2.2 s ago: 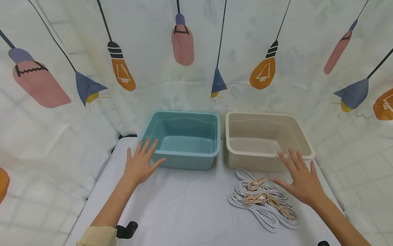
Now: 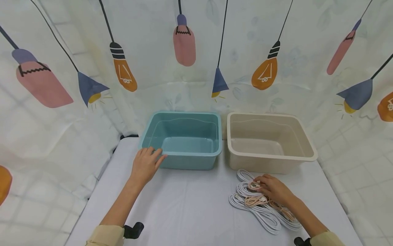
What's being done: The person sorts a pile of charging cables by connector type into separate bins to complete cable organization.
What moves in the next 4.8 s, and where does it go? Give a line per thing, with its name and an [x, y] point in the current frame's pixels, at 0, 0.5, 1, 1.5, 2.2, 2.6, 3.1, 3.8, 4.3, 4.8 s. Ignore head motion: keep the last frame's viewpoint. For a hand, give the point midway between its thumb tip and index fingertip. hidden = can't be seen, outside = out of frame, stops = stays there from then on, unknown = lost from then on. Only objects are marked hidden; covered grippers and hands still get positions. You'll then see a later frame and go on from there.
small coiled pink cable: [255, 184] [254, 181] [251, 176] [246, 164] [235, 148] [229, 141] [221, 134] [207, 124] [201, 119] [201, 128]
right hand: [251, 188] [249, 183] [246, 179] [241, 167] [230, 151] [224, 144] [215, 137] [201, 126] [194, 121] [191, 117]

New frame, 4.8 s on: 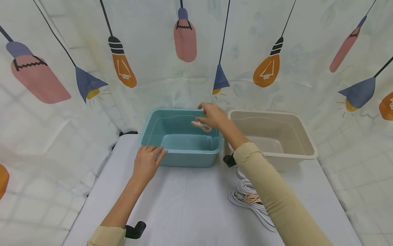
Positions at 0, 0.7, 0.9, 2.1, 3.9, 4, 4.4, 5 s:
small coiled pink cable: [201, 126] [203, 147] stops
right hand: [191, 114] [204, 120] [208, 123] [228, 154] [249, 202] [249, 203] [248, 203] [248, 200]

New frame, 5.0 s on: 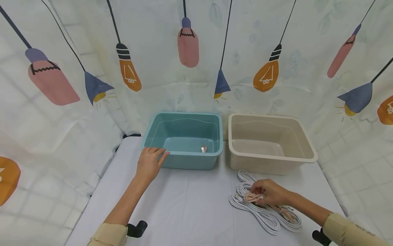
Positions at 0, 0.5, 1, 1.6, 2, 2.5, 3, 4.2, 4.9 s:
bundled pink cable: [254, 197] [252, 191] [250, 182] [239, 165] [230, 151] [221, 136] [213, 126] [203, 140] [203, 140]
right hand: [248, 201] [247, 195] [244, 186] [235, 168] [225, 155] [215, 139] [207, 129] [194, 119] [200, 134]

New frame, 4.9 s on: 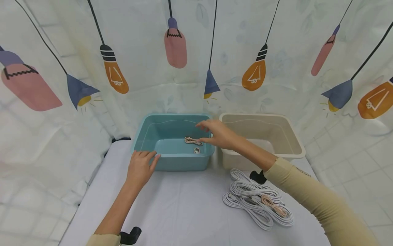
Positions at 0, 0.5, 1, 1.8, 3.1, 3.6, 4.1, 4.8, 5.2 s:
bundled pink cable: [273, 206] [273, 206] [273, 206] [273, 206] [274, 207] [274, 207] [273, 203] [265, 192] [258, 184]
right hand: [190, 135] [207, 150] [225, 159] [245, 176] [260, 200] [261, 202] [263, 198] [257, 187] [251, 180]

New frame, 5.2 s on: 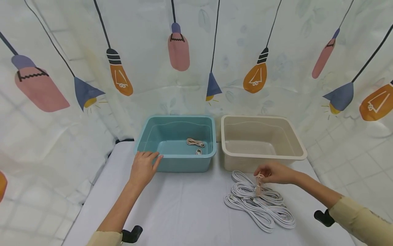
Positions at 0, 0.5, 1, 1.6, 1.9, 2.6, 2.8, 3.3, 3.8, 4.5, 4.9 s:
bundled pink cable: [259, 185] [249, 176] [239, 165] [226, 151] [220, 142] [208, 132] [205, 130] [200, 124] [191, 136] hidden hidden
right hand: [253, 181] [244, 173] [234, 163] [222, 148] [216, 140] [202, 128] [200, 126] [193, 119] [189, 116] [201, 123] [212, 130]

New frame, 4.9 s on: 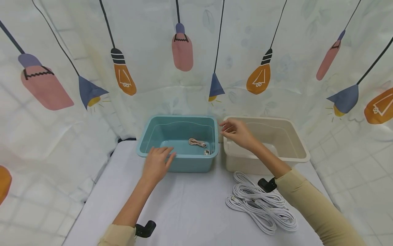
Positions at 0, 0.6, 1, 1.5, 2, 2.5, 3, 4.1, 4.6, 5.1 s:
coiled white cable: [259, 194] [259, 194] [259, 194] [259, 194] [259, 194] [258, 195] [258, 194] [257, 192] [261, 187] [261, 184]
left hand: [167, 153] [182, 150] [191, 150] [204, 149] [214, 151] [223, 152] [225, 153] [225, 156] stops
right hand: [215, 130] [229, 147] [233, 161] [239, 173] [248, 186] [250, 193] [250, 197] [252, 195] [255, 191] [255, 187]

